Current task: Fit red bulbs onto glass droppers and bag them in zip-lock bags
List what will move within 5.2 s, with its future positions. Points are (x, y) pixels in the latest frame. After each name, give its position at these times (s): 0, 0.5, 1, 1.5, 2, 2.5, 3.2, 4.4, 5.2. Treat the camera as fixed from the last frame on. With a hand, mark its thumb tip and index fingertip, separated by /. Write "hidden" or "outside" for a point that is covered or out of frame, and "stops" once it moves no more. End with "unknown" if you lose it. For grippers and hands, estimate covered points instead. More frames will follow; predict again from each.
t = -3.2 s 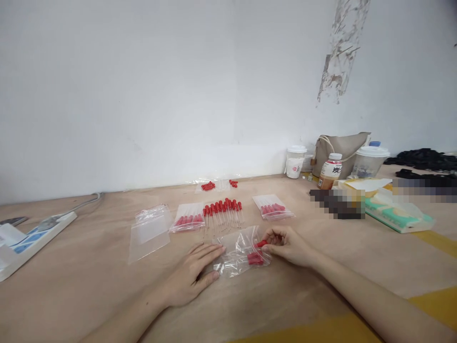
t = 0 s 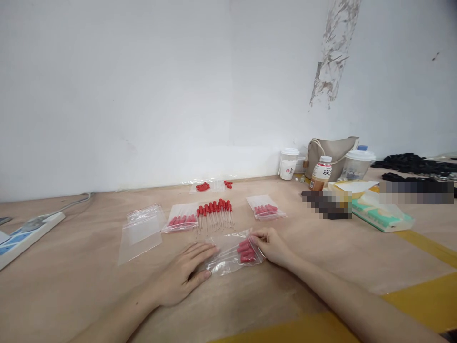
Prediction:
clear zip-lock bag: (233, 253) (236, 251) (232, 245) (235, 250) (237, 249) (231, 250) (233, 250) (260, 229) (250, 210)
glass dropper with red bulb: (231, 212) (231, 212) (230, 212) (269, 206) (261, 230) (242, 242) (238, 243) hidden hidden
right hand: (248, 237)/(247, 245) (249, 220)/(249, 220) (224, 200)/(225, 197) (265, 207)/(270, 191) (263, 226)/(266, 221) (257, 239)/(250, 231) (250, 236)/(246, 239) (275, 212)/(276, 219) (250, 219)/(250, 221)

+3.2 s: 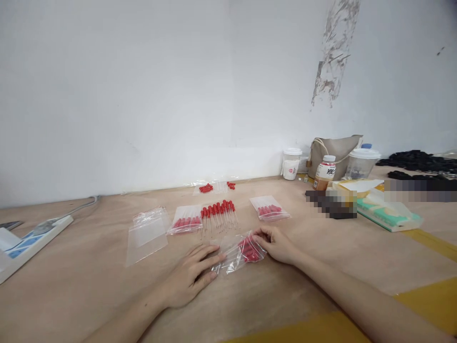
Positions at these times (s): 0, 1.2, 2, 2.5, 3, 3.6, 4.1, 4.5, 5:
clear zip-lock bag: (239, 252) (266, 231) (255, 211) stops
clear zip-lock bag: (147, 239) (147, 239) (147, 239) (145, 232) (159, 221) (234, 261) (234, 258) (234, 255) (234, 254)
glass dropper with red bulb: (234, 212) (234, 212) (234, 212) (234, 212) (247, 199) (272, 233) (270, 230) (259, 237) (245, 251)
left hand: (214, 274)/(227, 257) (214, 275)/(223, 254) (212, 271)/(219, 254) (155, 242)/(152, 240) (157, 227)/(163, 221) (215, 276)/(222, 255) unknown
right hand: (255, 237)/(251, 240) (279, 213)/(280, 220) (254, 220)/(254, 222) (235, 218)/(233, 215) (248, 208)/(245, 198) (268, 223)/(273, 215) (268, 221)/(275, 215) (263, 230)/(267, 231) (254, 254)/(258, 249)

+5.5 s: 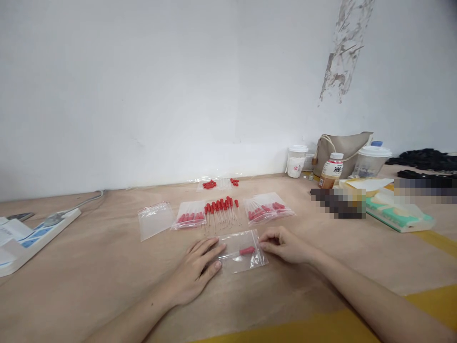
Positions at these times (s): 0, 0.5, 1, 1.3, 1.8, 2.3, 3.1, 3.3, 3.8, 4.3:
glass dropper with red bulb: (237, 210) (237, 206) (277, 216) (275, 220) (252, 243) (239, 251) hidden hidden hidden hidden
glass dropper with red bulb: hidden hidden (231, 208) (231, 208) (231, 208) (231, 208) (231, 208) (231, 208) (237, 201) (243, 208)
left hand: (219, 264)/(226, 246) (214, 271)/(223, 254) (214, 264)/(223, 252) stops
right hand: (261, 244)/(260, 251) (239, 208)/(240, 200) (273, 210)/(279, 200) (272, 215)/(281, 208) (261, 247)/(260, 242) (255, 241)/(255, 245) (225, 200)/(231, 204) (224, 201)/(229, 202) (232, 202)/(234, 200) (236, 192)/(239, 190)

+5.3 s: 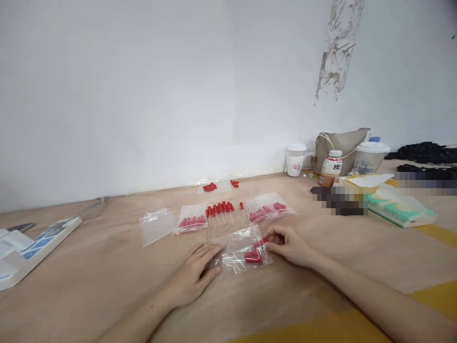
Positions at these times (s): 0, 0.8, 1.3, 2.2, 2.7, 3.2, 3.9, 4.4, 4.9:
clear zip-lock bag: (242, 249) (238, 251) (237, 250) (238, 248) (239, 249) (237, 251) (238, 254) (241, 258) (244, 255)
glass dropper with red bulb: (253, 247) (239, 251) (238, 251) hidden hidden hidden hidden hidden hidden
glass dropper with red bulb: (243, 212) (241, 211) (272, 207) (246, 241) (238, 246) hidden hidden hidden hidden
glass dropper with red bulb: hidden (233, 212) (233, 212) (233, 212) (233, 212) (247, 216) (272, 224) (254, 245) (243, 247)
left hand: (219, 267)/(227, 245) (219, 270)/(227, 249) (219, 269)/(227, 251) (219, 269)/(227, 248) (219, 269)/(228, 252) (219, 270)/(228, 251) (219, 269)/(228, 251) (220, 277)/(230, 254) unknown
right hand: (264, 245)/(265, 242) (240, 212)/(239, 207) (270, 202)/(274, 191) (258, 238)/(261, 236) (250, 214)/(250, 215) unknown

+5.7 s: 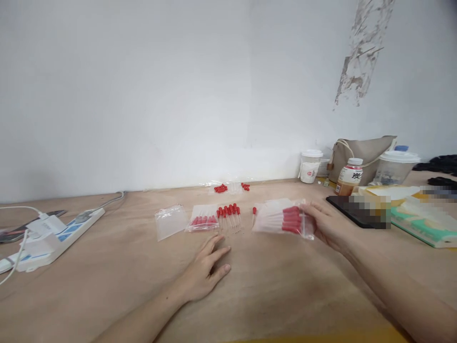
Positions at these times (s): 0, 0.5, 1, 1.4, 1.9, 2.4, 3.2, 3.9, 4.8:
clear zip-lock bag: (283, 218) (270, 213) (268, 212) (261, 210) stops
clear zip-lock bag: (171, 222) (170, 219) (170, 220) (223, 228) (256, 288) (242, 258) stops
glass dropper with red bulb: (254, 216) (254, 216) (254, 216) (254, 216) (241, 215) (251, 219) (275, 227) (252, 251) (243, 250)
left hand: (227, 267)/(232, 249) (181, 229)/(174, 220) (172, 231)/(173, 236) (206, 244)/(217, 235) (247, 307)/(264, 283) (224, 266)/(236, 255) (230, 272)/(239, 254) (232, 270)/(241, 249) (233, 270)/(243, 250)
right hand: (295, 207)/(297, 210) (271, 220)/(275, 223) (276, 217)/(279, 217) (254, 218)/(250, 217) (244, 212)/(247, 214) unknown

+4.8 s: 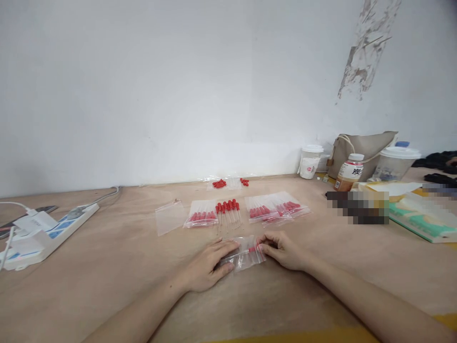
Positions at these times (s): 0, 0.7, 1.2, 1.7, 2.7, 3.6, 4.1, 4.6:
glass dropper with red bulb: (239, 212) (239, 212) (238, 210) (251, 204) (263, 241) (247, 249) (247, 253) (246, 253)
left hand: (233, 267)/(243, 246) (222, 259)/(231, 248) (221, 259)/(231, 248) (221, 260)/(231, 248) (221, 262)/(229, 241) (223, 263)/(231, 243) (224, 263)/(233, 251) (223, 265)/(233, 252)
right hand: (258, 248)/(255, 251) (271, 226)/(266, 226) (239, 213)/(239, 209) (252, 206)/(251, 196) (271, 242)/(270, 238) (260, 244)/(260, 249) (256, 215)/(257, 214) unknown

